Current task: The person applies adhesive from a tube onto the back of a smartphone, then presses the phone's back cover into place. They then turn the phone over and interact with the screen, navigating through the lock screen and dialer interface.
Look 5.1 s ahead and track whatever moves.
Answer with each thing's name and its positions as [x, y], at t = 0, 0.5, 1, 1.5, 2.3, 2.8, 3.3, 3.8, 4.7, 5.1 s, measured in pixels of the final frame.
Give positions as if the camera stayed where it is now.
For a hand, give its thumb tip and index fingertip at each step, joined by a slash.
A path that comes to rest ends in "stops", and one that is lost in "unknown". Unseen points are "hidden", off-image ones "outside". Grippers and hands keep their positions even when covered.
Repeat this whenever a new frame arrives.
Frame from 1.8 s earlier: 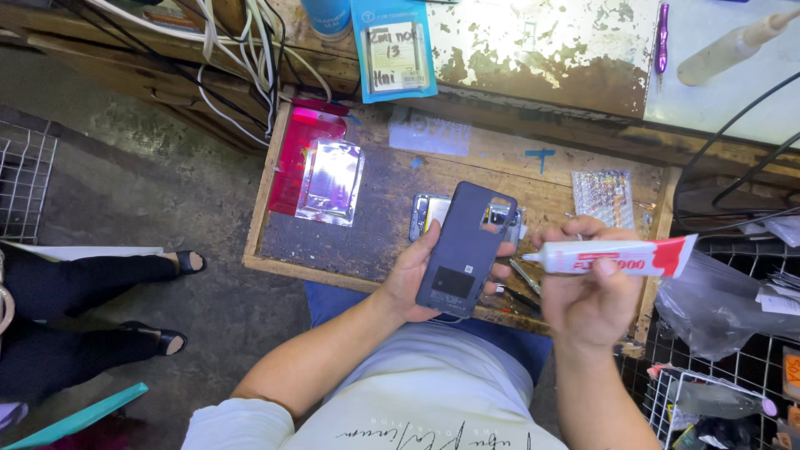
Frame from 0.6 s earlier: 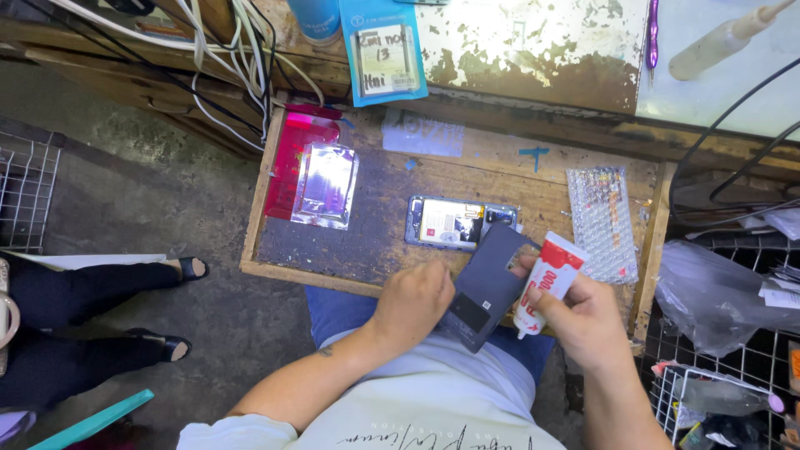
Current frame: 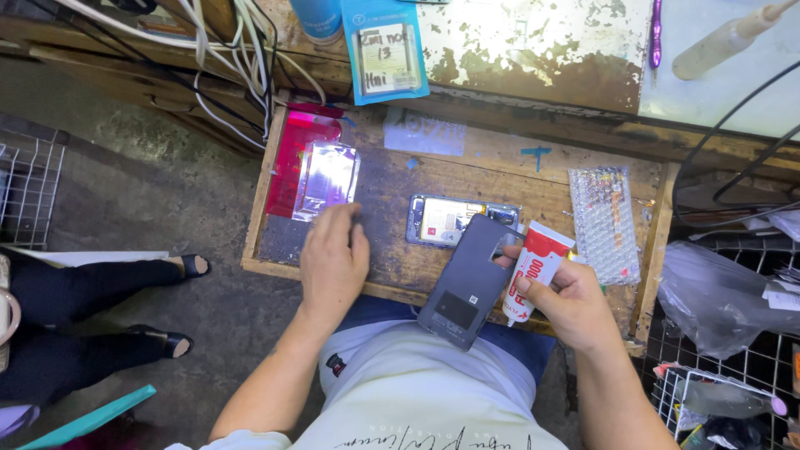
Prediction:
phone back cover: [471, 281] [462, 284] [447, 283] [444, 274] [437, 286] [450, 286] [444, 285] [447, 270] [464, 223] [464, 223]
red and white adhesive tube: [535, 271] [518, 283] [507, 281] [504, 273] [502, 271] [512, 266] [509, 270] [546, 251] [494, 269] [492, 272]
left hand: [360, 223]/[356, 204] [443, 269]/[436, 270] [423, 257]/[420, 259] [421, 255]/[415, 256] [385, 229]/[387, 236] [341, 234]/[335, 233] [387, 247]/[384, 227] [416, 237]/[474, 244] [427, 198]/[483, 201] [427, 199]/[483, 201]
right hand: [522, 284]/[511, 254] [505, 297]/[496, 264] [494, 291]/[483, 262] [491, 283]/[479, 255] [491, 281]/[475, 264] [501, 278]/[487, 259] [498, 281]/[483, 260] [534, 264]/[522, 236] [476, 283]/[484, 255] [474, 283]/[479, 263]

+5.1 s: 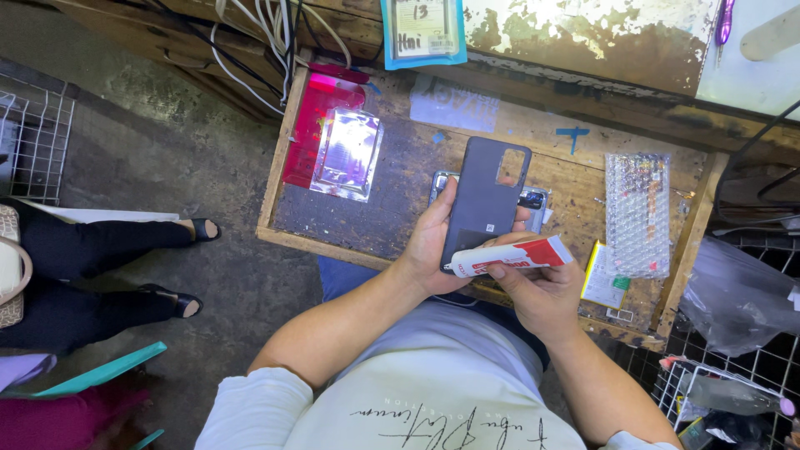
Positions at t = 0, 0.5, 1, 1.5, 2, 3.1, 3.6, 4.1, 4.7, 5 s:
phone back cover: [486, 204] [487, 212] [488, 218] [490, 220] [493, 237] [496, 244] stops
red and white adhesive tube: [512, 256] [516, 251] [521, 241] [527, 234] [541, 224] [558, 206] [570, 197] [559, 210] [576, 200] [570, 196]
left hand: [449, 177]/[509, 182] [449, 184]/[507, 188] [451, 191]/[513, 196] [453, 192]/[513, 199] [457, 202]/[514, 214] [463, 210]/[521, 223] stops
right hand: [493, 267]/[499, 247] [499, 259]/[509, 238] [507, 249]/[517, 228] [512, 240]/[521, 222] [526, 225]/[541, 209] [545, 205]/[556, 199] [555, 196]/[562, 190] [545, 210]/[555, 204] [561, 199]/[574, 191] [555, 196]/[567, 188]

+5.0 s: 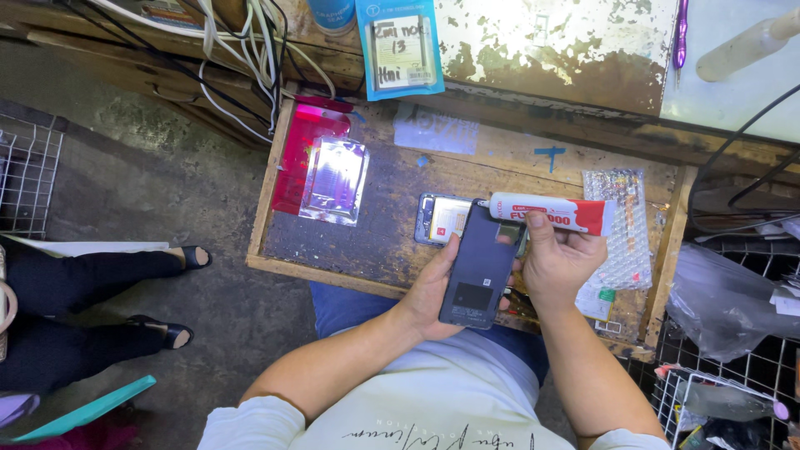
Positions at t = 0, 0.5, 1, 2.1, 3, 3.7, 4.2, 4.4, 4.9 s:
phone back cover: [481, 265] [480, 265] [477, 264] [474, 261] [474, 261] [472, 261] [471, 257] [472, 256] [473, 247]
red and white adhesive tube: [550, 212] [556, 212] [571, 218] [565, 210] [575, 216] [588, 224] [579, 242] [575, 251] [561, 270]
left hand: [452, 233]/[505, 239] [451, 234]/[505, 242] [448, 233]/[500, 239] [442, 231]/[497, 235] [442, 231]/[496, 235] [440, 230]/[493, 235] [439, 228]/[492, 231] [440, 227]/[492, 231] [440, 220]/[492, 225]
right hand: [536, 213]/[547, 205] [541, 211]/[556, 203] [559, 217]/[578, 208] [551, 211]/[571, 200] [560, 214]/[578, 205] [574, 221]/[595, 214] [566, 241]/[584, 232] [564, 250]/[577, 241] [551, 269]/[563, 259]

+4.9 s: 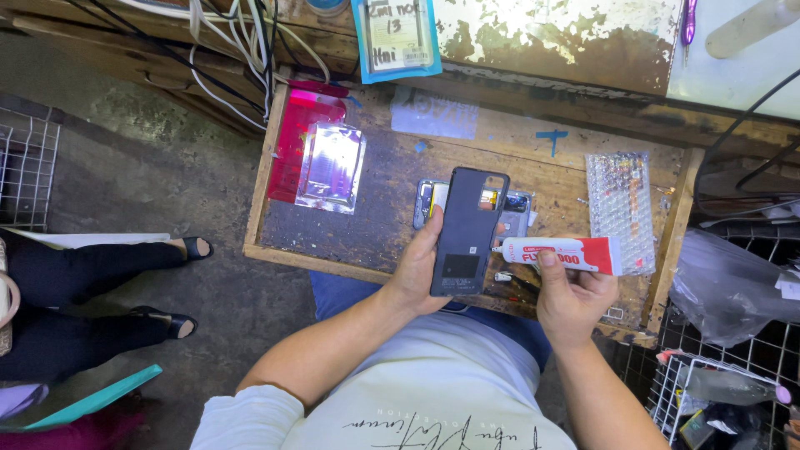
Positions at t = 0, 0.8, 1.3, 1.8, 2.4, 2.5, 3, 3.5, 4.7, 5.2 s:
phone back cover: [469, 233] [467, 215] [463, 216] [462, 221] [465, 230] [466, 230] [465, 234] [467, 238] stops
red and white adhesive tube: [559, 254] [546, 277] [541, 275] [546, 260] [561, 232] [561, 229] [569, 213] [574, 208] [568, 194] [563, 204]
left hand: [435, 206]/[489, 210] [429, 190]/[483, 189] [425, 190]/[480, 188] [425, 195]/[479, 193] [432, 205]/[483, 203] [432, 205]/[485, 204] [433, 208]/[485, 207] [435, 213]/[485, 212] stops
right hand: [548, 253]/[561, 243] [531, 277]/[539, 264] [525, 277]/[536, 263] [531, 262]/[543, 249] [546, 230]/[559, 221] [548, 229]/[559, 220] [556, 212]/[574, 205] [560, 206]/[581, 199] [552, 193]/[569, 187] [548, 204]/[565, 197]

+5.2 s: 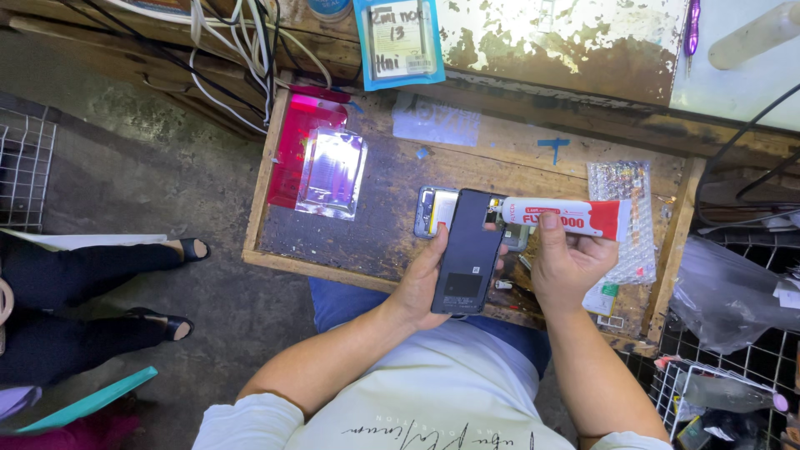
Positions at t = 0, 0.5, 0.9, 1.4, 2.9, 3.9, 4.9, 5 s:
red and white adhesive tube: [565, 216] [558, 229] [563, 222] [559, 229] [554, 235] [554, 237] [581, 227] [591, 217]
left hand: [439, 224]/[490, 227] [439, 222]/[491, 229] [439, 223]/[491, 226] [440, 222]/[493, 229] [438, 225]/[491, 231] [436, 224]/[490, 229] [427, 221]/[480, 224] [421, 218]/[472, 219]
right hand: [550, 216]/[567, 209] [543, 229]/[559, 219] [549, 221]/[563, 213] [544, 228]/[559, 219] [539, 234]/[553, 221] [540, 238]/[554, 227] [579, 232]/[590, 221] [598, 218]/[598, 206]

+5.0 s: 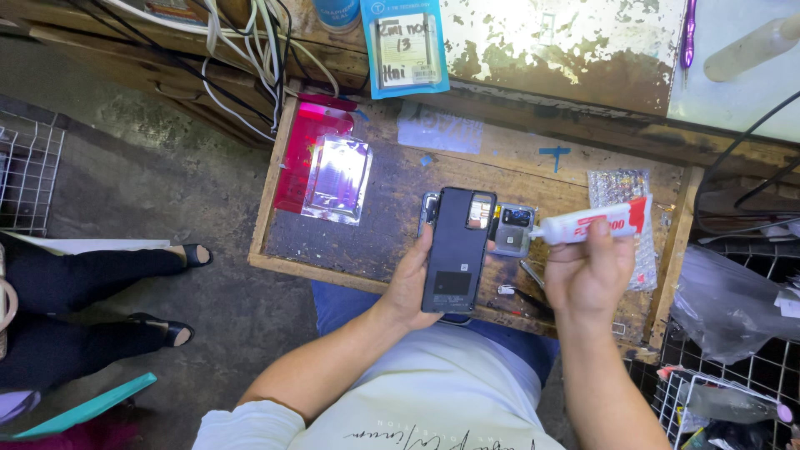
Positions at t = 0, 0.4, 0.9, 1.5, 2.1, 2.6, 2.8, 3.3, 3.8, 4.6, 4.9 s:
phone back cover: [459, 250] [400, 227] [419, 213] [482, 222] [487, 220] [444, 211] [449, 216] [458, 210] [483, 216] stops
red and white adhesive tube: [594, 224] [598, 235] [593, 294] [614, 309] [616, 295] [614, 308] [615, 312] [664, 312] [575, 290] [527, 287] [530, 285]
left hand: [426, 222]/[476, 224] [366, 225]/[410, 198] [430, 252]/[421, 183] [480, 256]/[495, 200] [488, 255]/[503, 191] [417, 179]/[466, 191] [420, 182]/[472, 195] [422, 181]/[482, 192] [445, 194]/[500, 190] stops
right hand: [601, 225]/[600, 213] [605, 239]/[612, 221] [597, 294]/[614, 254] [620, 310]/[631, 277] [607, 312]/[633, 277] [605, 324]/[631, 293] [604, 326]/[633, 294] [645, 325]/[671, 302] [564, 285]/[567, 271] [504, 281]/[517, 268] [508, 278]/[518, 268]

